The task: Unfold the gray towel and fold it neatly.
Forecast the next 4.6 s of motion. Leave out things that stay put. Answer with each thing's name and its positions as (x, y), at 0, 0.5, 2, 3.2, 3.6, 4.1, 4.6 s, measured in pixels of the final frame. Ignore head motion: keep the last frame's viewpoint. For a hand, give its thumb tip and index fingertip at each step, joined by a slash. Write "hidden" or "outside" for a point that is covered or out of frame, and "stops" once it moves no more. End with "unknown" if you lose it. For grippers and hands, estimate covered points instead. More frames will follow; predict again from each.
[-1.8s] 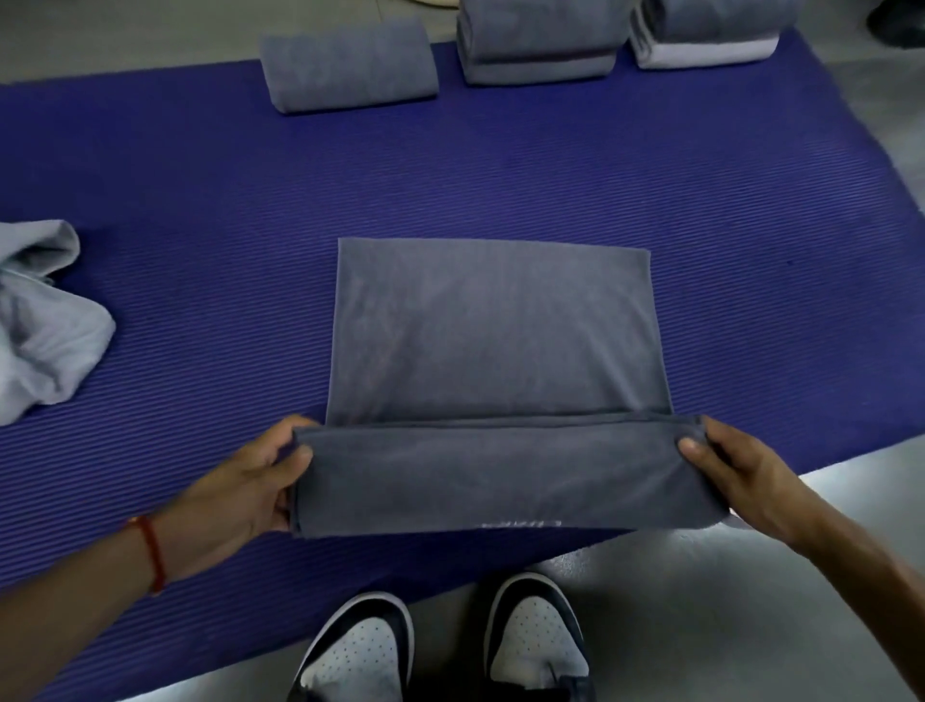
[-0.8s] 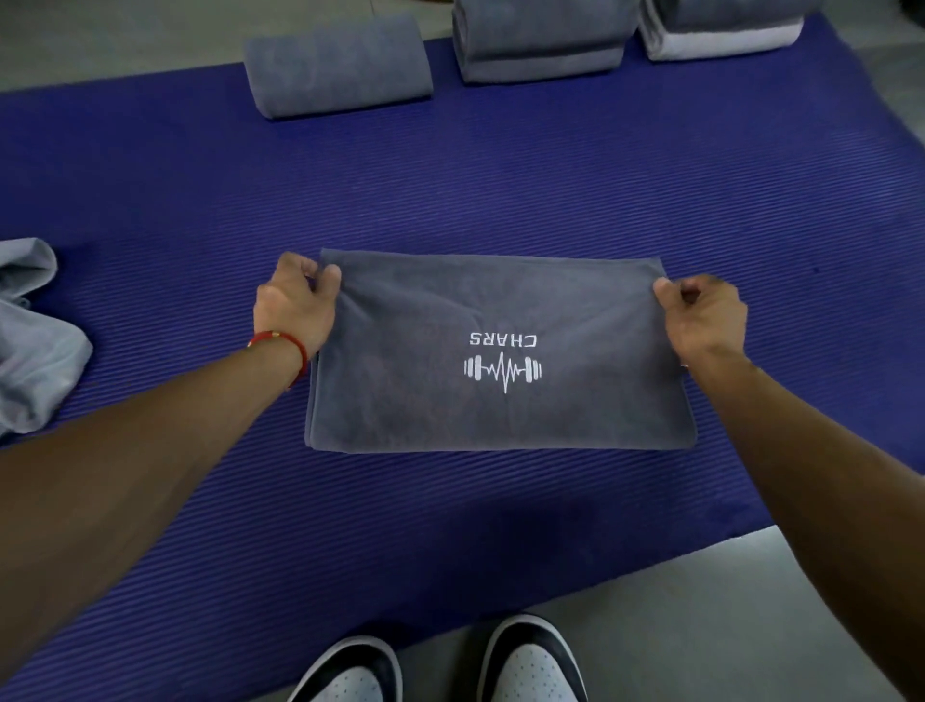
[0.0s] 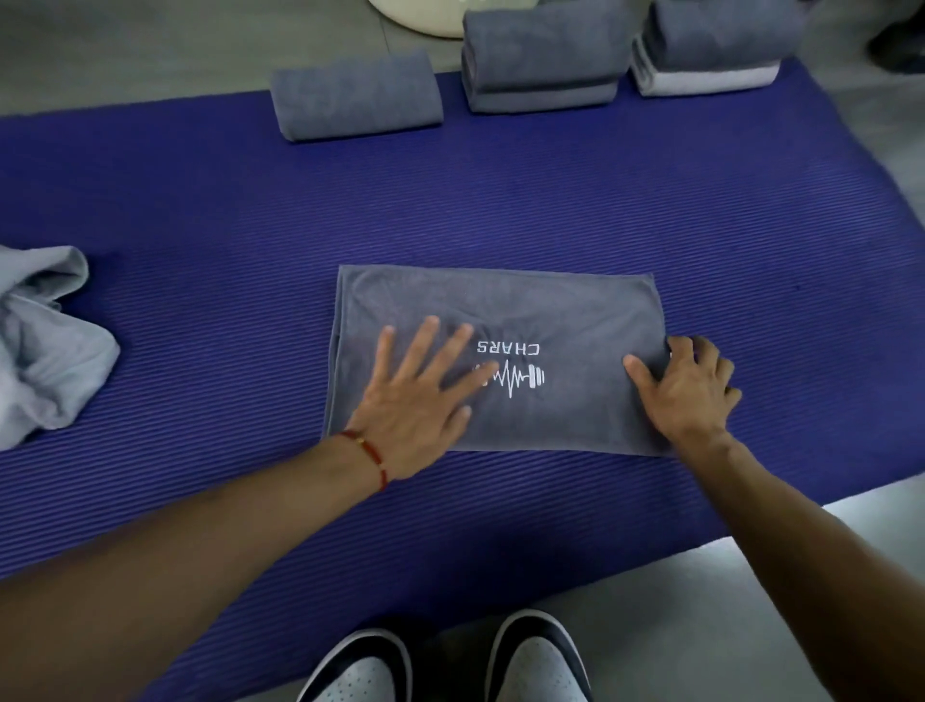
dark gray towel with logo: (499, 362) (496, 359) (421, 358) (505, 380) (498, 395) (493, 435) (496, 401)
left hand: (468, 403)/(490, 354) (525, 423)/(540, 362) (346, 340)/(333, 312) (489, 509)/(480, 451) (457, 493)/(461, 471) (418, 514)/(432, 477) (405, 380)/(392, 387)
right hand: (626, 359)/(669, 347) (621, 355)/(650, 348) (468, 341)/(462, 304) (591, 380)/(607, 374) (576, 485)/(534, 405) (577, 458)/(542, 444) (572, 364)/(590, 342)

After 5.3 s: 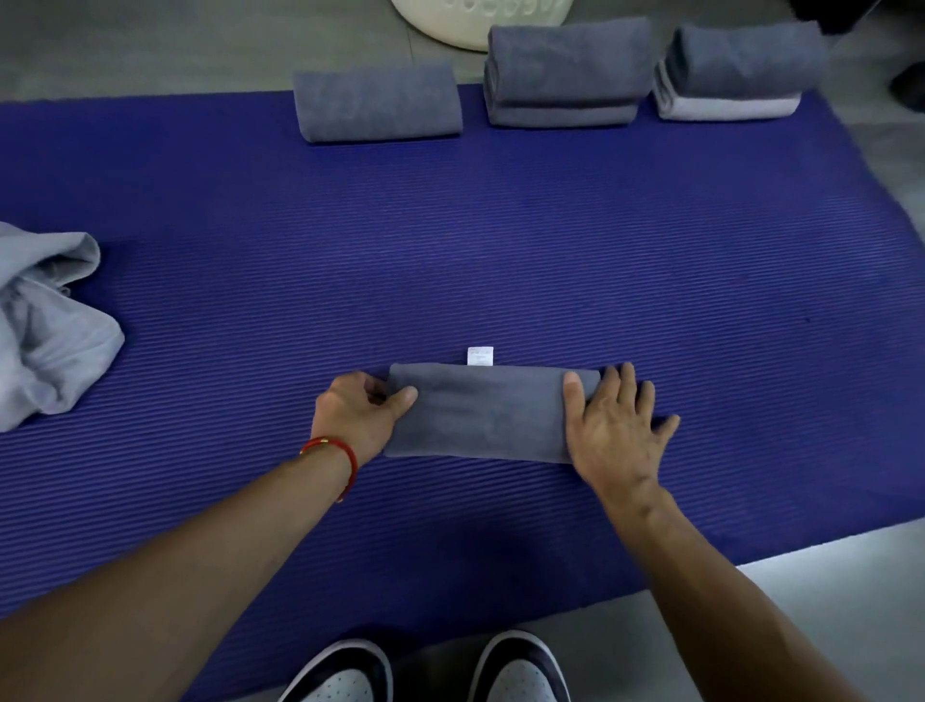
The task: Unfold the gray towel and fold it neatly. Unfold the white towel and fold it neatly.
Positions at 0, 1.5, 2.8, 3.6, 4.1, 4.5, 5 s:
dark gray towel with logo: (491, 412) outside (365, 102) (374, 54) (370, 70) stops
left hand: (412, 386)/(391, 391) outside (300, 84)/(294, 90) (351, 72)/(335, 24) (326, 296)/(330, 194) (336, 301)/(338, 210) (198, 375)/(209, 328)
right hand: (570, 379)/(611, 371) outside (390, 64)/(401, 56) (398, 59)/(402, 23) (469, 285)/(454, 206) (477, 288)/(451, 210) (386, 369)/(367, 354)

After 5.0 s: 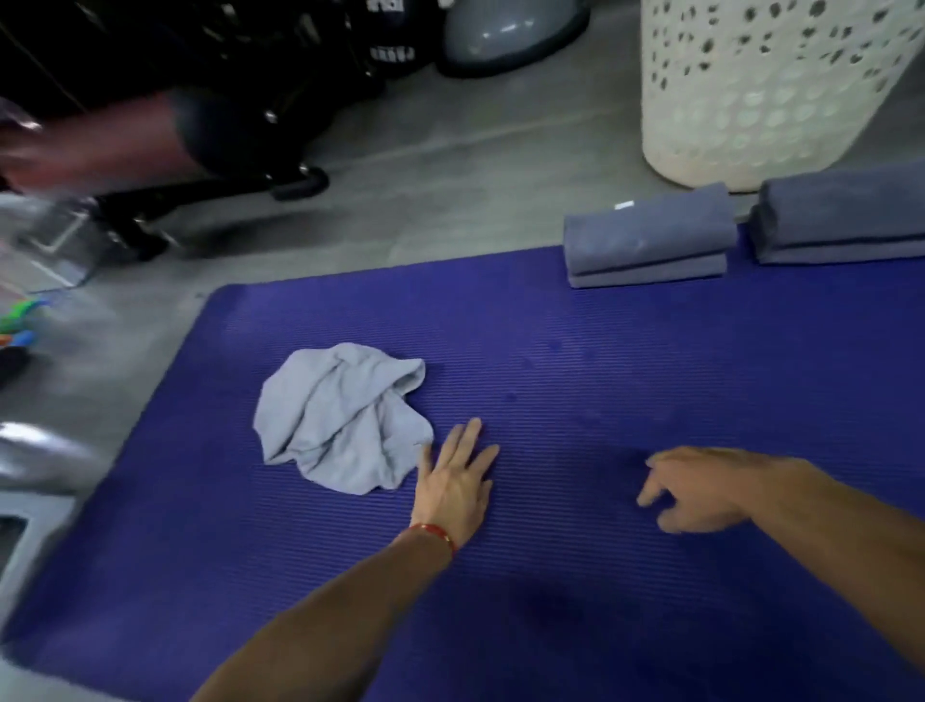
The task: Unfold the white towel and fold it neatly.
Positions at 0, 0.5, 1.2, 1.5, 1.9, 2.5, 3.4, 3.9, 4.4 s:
white towel with logo: (343, 415) (401, 428) (517, 485) (518, 539) (509, 530) (507, 514) (560, 556) (885, 336) hidden
left hand: (481, 478)/(492, 440) (522, 508)/(536, 510) (487, 519)/(499, 496) (547, 644)/(549, 584) (618, 561)/(620, 556) (689, 559)/(705, 545) (734, 432)/(727, 428) outside unknown
right hand: (661, 519)/(632, 494) (633, 539)/(609, 481) (709, 529)/(696, 510) (690, 484)/(687, 473) (737, 518)/(742, 514) outside outside unknown

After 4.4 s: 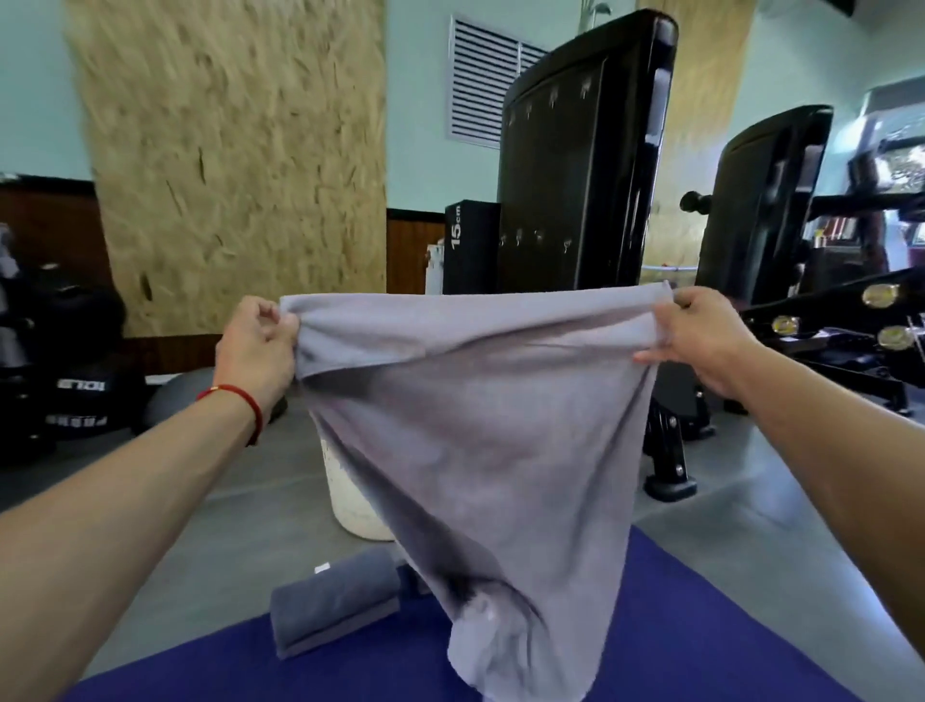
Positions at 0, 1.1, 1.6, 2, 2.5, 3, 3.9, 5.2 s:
white towel with logo: (491, 456) outside (614, 700) outside (604, 697) (617, 684) (583, 683) outside
left hand: (290, 311)/(286, 322) (432, 549)/(426, 559) (623, 551)/(622, 520) outside outside (466, 628)/(453, 633) (382, 648)/(383, 652) outside
right hand: (657, 307)/(645, 319) outside outside outside outside outside outside outside

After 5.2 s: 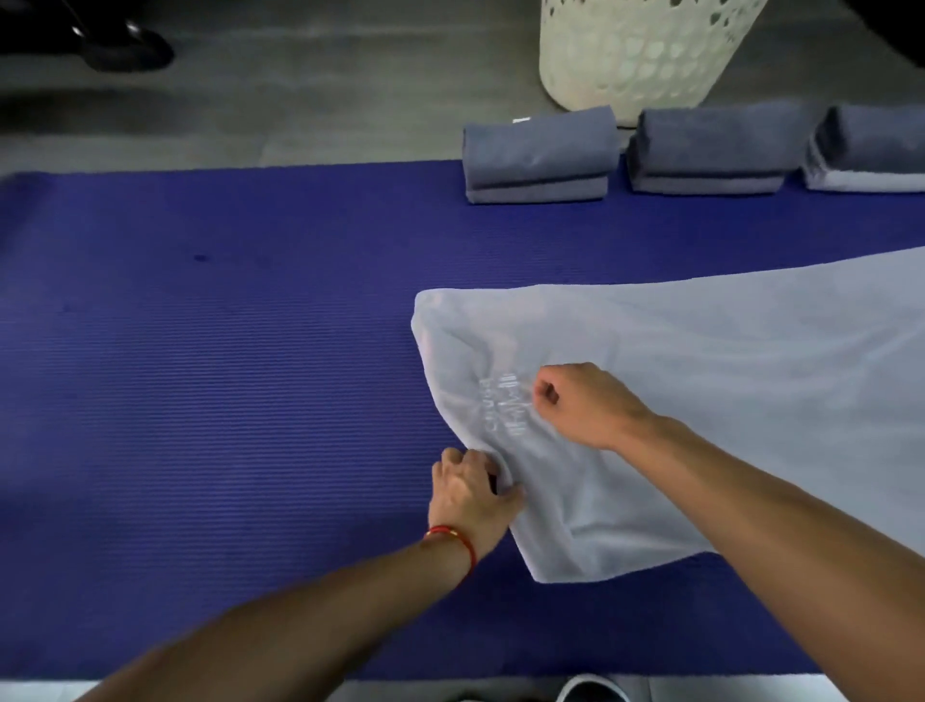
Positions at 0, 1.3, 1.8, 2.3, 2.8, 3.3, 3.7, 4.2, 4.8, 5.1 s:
white towel with logo: (708, 405) (604, 451) (485, 425) (570, 400) (570, 400) (633, 389) (626, 388) (612, 397) (559, 396) (529, 404)
left hand: (519, 488)/(502, 481) (456, 572)/(436, 550) (258, 517)/(261, 532) (355, 524)/(364, 483) (582, 570)/(593, 535) (621, 519)/(644, 478) (602, 446)/(611, 402) (388, 345)/(389, 315) (351, 304)/(344, 272) (275, 341)/(271, 307)
right hand: (542, 396)/(540, 403) (413, 284)/(416, 277) (308, 227)/(309, 224) (529, 438)/(494, 414) (873, 607)/(843, 554) outside (888, 501)/outside (543, 500)/(528, 445) (434, 471)/(457, 395) (411, 489)/(419, 425)

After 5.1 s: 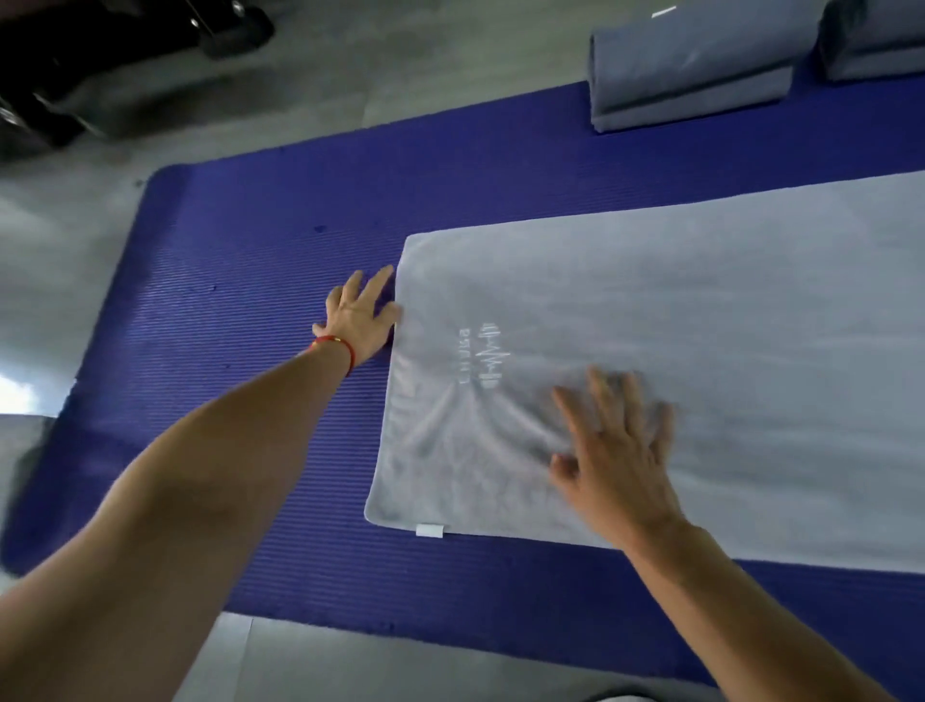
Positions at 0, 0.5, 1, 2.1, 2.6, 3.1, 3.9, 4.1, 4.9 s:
white towel with logo: (694, 369) (609, 375) (706, 383) outside outside outside outside outside outside
left hand: (395, 308)/(388, 274) (378, 331)/(378, 309) (417, 256)/(441, 239) (905, 76)/outside outside outside outside outside outside
right hand: (550, 463)/(555, 394) (389, 502)/(396, 498) (470, 498)/(481, 498) outside outside outside outside outside unknown

